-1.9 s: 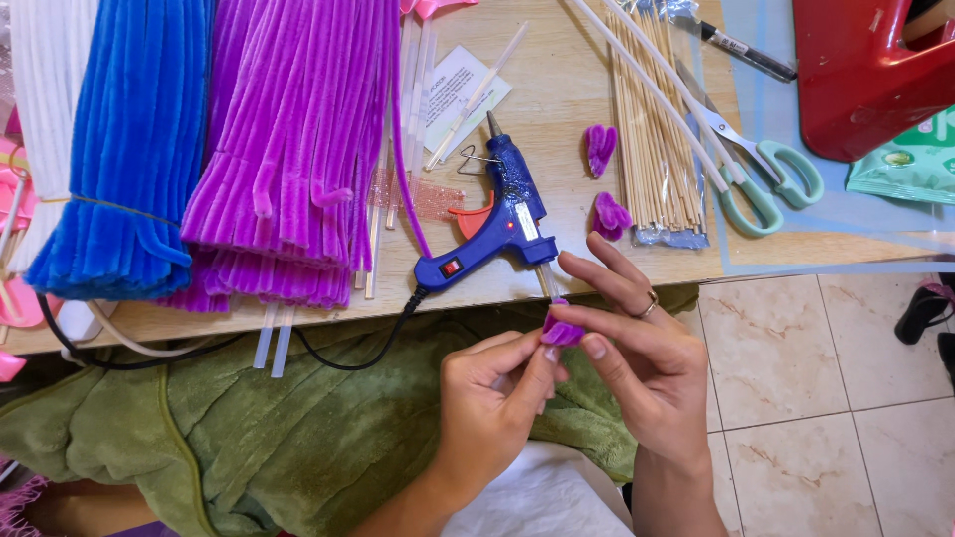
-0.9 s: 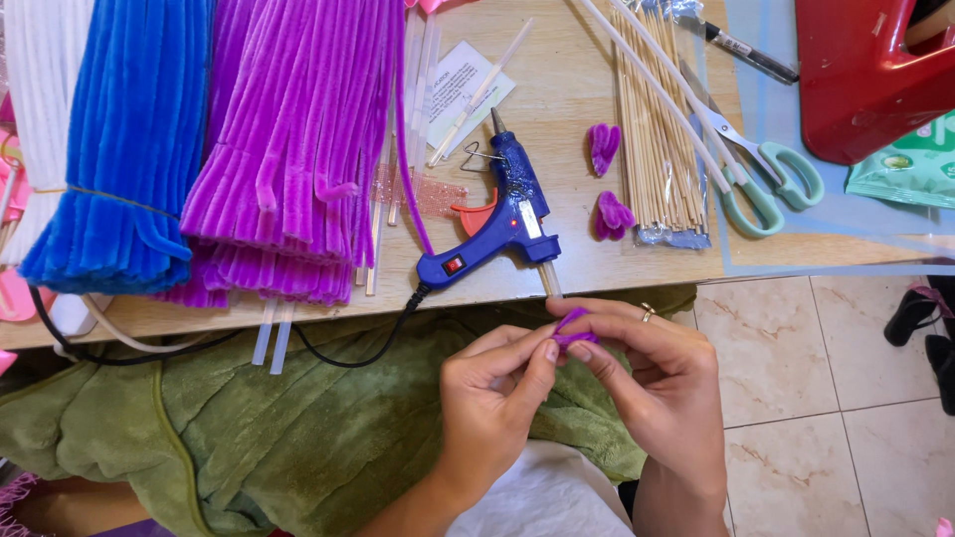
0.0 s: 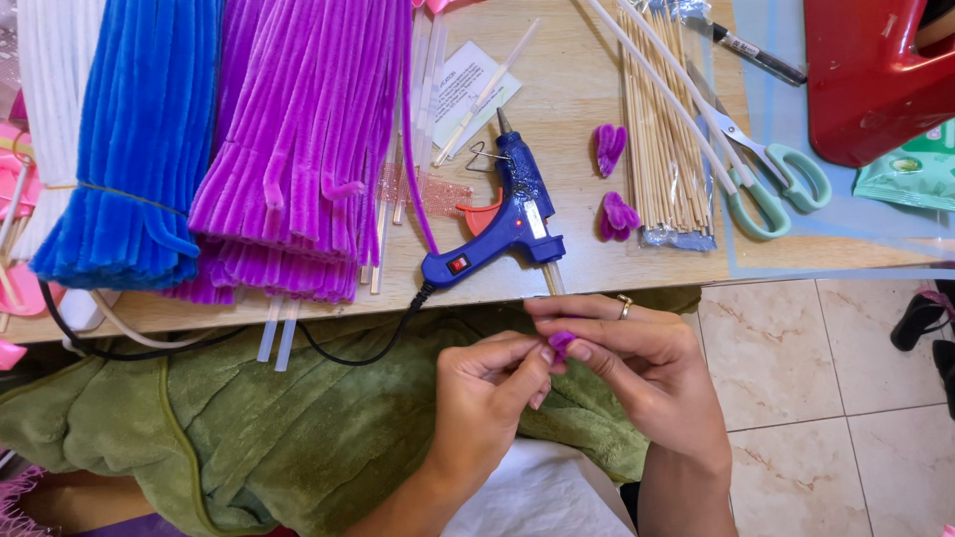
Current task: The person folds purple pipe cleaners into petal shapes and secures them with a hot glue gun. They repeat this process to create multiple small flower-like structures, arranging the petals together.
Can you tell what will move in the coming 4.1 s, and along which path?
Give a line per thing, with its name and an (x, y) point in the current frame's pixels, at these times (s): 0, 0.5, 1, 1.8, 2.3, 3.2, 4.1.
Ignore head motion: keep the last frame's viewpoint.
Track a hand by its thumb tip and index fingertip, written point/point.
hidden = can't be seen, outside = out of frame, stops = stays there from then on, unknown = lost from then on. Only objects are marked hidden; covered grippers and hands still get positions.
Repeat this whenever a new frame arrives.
folded purple pipe cleaner flower: (561, 346) (569, 347) (575, 350) (572, 343) (580, 343) (587, 386) (577, 348)
left hand: (550, 349)/(568, 355) (560, 359)/(580, 379) (575, 370)/(569, 415) (566, 361)/(571, 405) (574, 365)/(597, 364) (569, 366)/(560, 382) (571, 318)/(582, 311)
right hand: (572, 343)/(544, 330) (576, 342)/(570, 343) (579, 361)/(577, 358) (614, 344)/(587, 320) (585, 375)/(582, 322) (595, 393)/(570, 384) (581, 373)/(565, 373)

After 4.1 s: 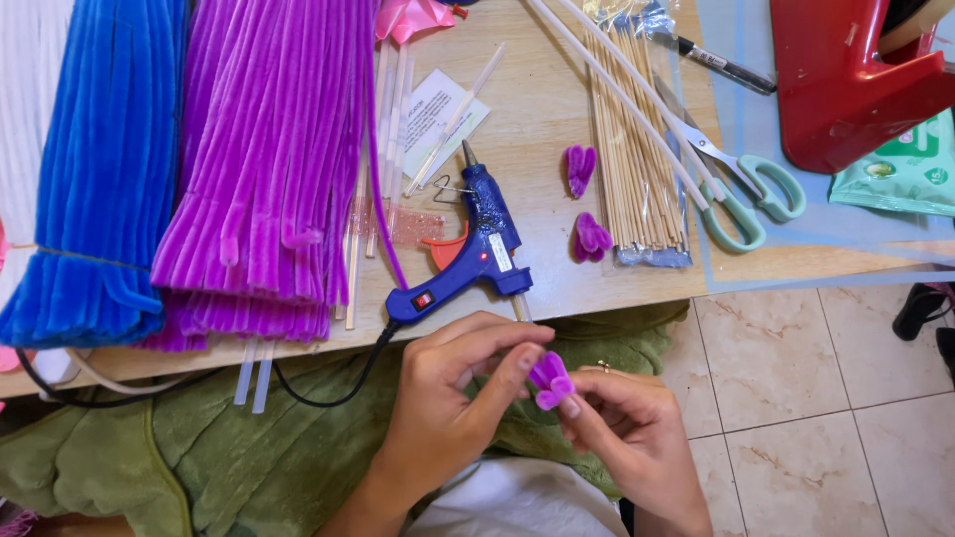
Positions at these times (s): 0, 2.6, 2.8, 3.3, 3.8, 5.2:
folded purple pipe cleaner flower: (551, 380) (574, 246) (556, 215) (534, 197) stops
folded purple pipe cleaner flower: (591, 237) (591, 237) (582, 212) (568, 180) stops
blue hot glue gun: (477, 245) (477, 245) (487, 239) (474, 261) (427, 398) (458, 244)
left hand: (540, 353)/(553, 344) (490, 340)/(471, 394) (484, 283)/(460, 239) (478, 302)/(449, 245) (426, 441)/(402, 382) (540, 362)/(561, 336)
right hand: (560, 401)/(545, 401) (573, 311)/(591, 276) (545, 291)/(570, 247) (554, 272)/(556, 239) (391, 267)/(419, 264) unknown

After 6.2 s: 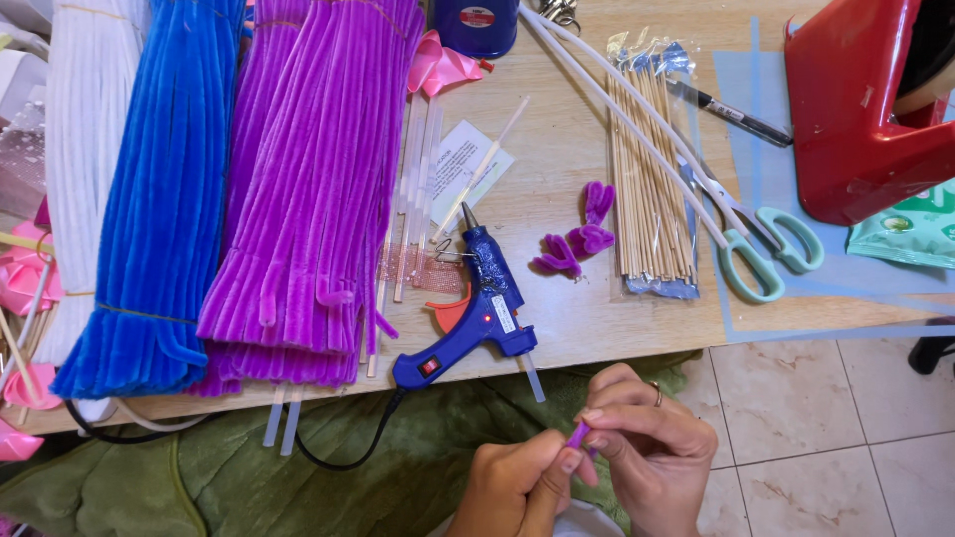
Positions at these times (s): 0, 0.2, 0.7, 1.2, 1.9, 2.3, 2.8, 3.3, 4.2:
single purple pipe cleaner: (577, 436) (583, 438) (577, 452) (616, 480) (621, 442) (631, 458) (631, 457) (638, 453) (626, 415)
left hand: (573, 454)/(588, 484) (577, 458)/(589, 490) (579, 451)/(585, 481) (574, 449)/(622, 448) (567, 467)/(553, 518) (586, 505)/(599, 533) (584, 504)/(597, 529) (585, 508)/(601, 519) (588, 520)/(609, 484)
right hand: (588, 438)/(589, 419) (588, 441)/(586, 414) (605, 431)/(592, 427) (684, 417)/(669, 413) (702, 361)/(694, 369) (731, 357)/(722, 360) (729, 355)/(720, 360) (738, 352)/(728, 361) (692, 332)/(692, 340)

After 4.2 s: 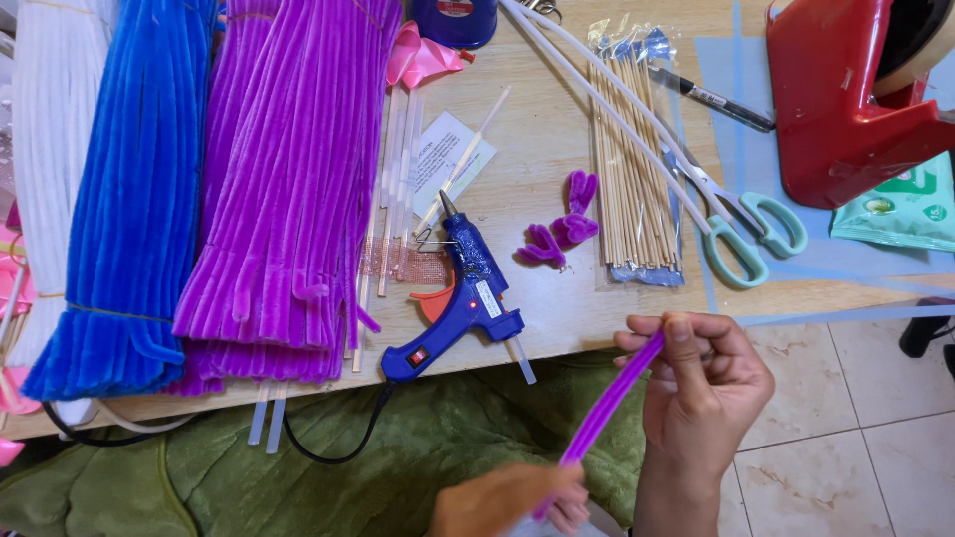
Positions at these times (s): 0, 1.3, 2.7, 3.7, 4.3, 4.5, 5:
single purple pipe cleaner: (609, 403) (574, 435) (585, 415) (594, 409) (592, 400) (597, 401) (599, 410)
left hand: (573, 509)/(594, 472) (575, 460)/(551, 474) (569, 449)/(582, 433) (577, 430)/(597, 400) (581, 425)/(598, 407) (579, 423)/(597, 397) (572, 424)/(597, 431)
right hand: (675, 318)/(675, 327) (601, 421)/(580, 413) (626, 382)/(611, 375) (632, 383)/(620, 375) (626, 367)/(613, 364) (637, 374)/(625, 369) (643, 388)/(629, 382)

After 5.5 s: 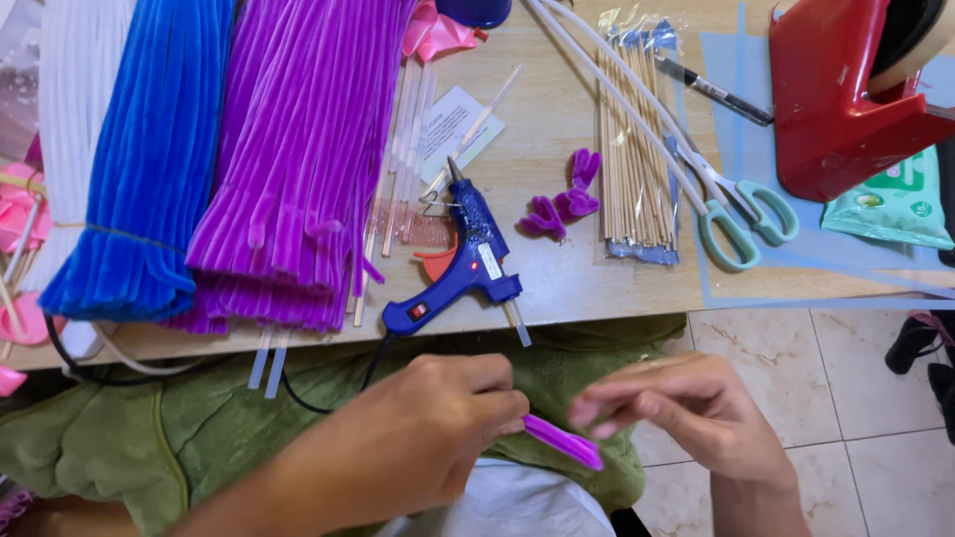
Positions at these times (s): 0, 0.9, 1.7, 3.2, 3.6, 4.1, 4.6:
single purple pipe cleaner: (561, 440) (541, 432) (544, 378) (556, 411) (560, 397) (582, 374) (582, 372)
left hand: (495, 418)/(508, 430) (481, 376)/(483, 393) (555, 345)/(559, 335) (583, 377)/(567, 384) (569, 355)/(573, 358) (538, 363)/(542, 359) (549, 408)/(552, 387)
right hand: (637, 406)/(589, 390) (553, 466)/(520, 480) (535, 405)/(531, 432) (548, 446)/(542, 476) (552, 426)/(543, 454) (577, 403)/(556, 409) (572, 397)/(554, 390)

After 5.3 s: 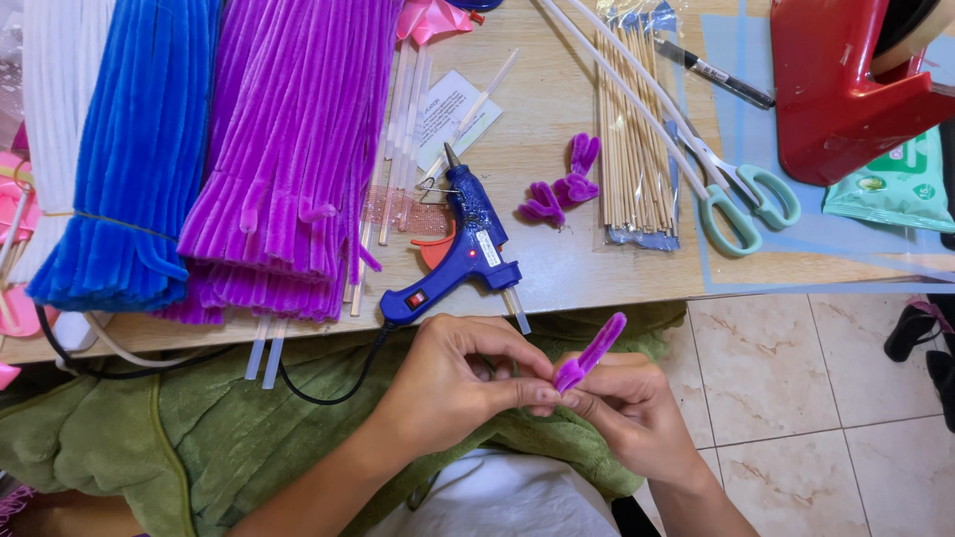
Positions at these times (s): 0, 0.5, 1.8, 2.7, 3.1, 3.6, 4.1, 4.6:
single purple pipe cleaner: (583, 359) (577, 394) (564, 378) (550, 380) (547, 383) (531, 359) stops
left hand: (562, 394)/(557, 376) (562, 448)/(580, 406) (551, 409)/(554, 402) (538, 396)/(544, 390) (540, 398)/(545, 395) (530, 384)/(537, 382) (536, 380)/(541, 390) (541, 380)/(556, 384)
right hand: (555, 397)/(537, 402) (560, 432)/(552, 446) (548, 407)/(542, 415) (579, 349)/(573, 343) (564, 373)/(570, 361) (556, 365)/(545, 339) (550, 379)/(549, 352) (547, 375)/(549, 344)

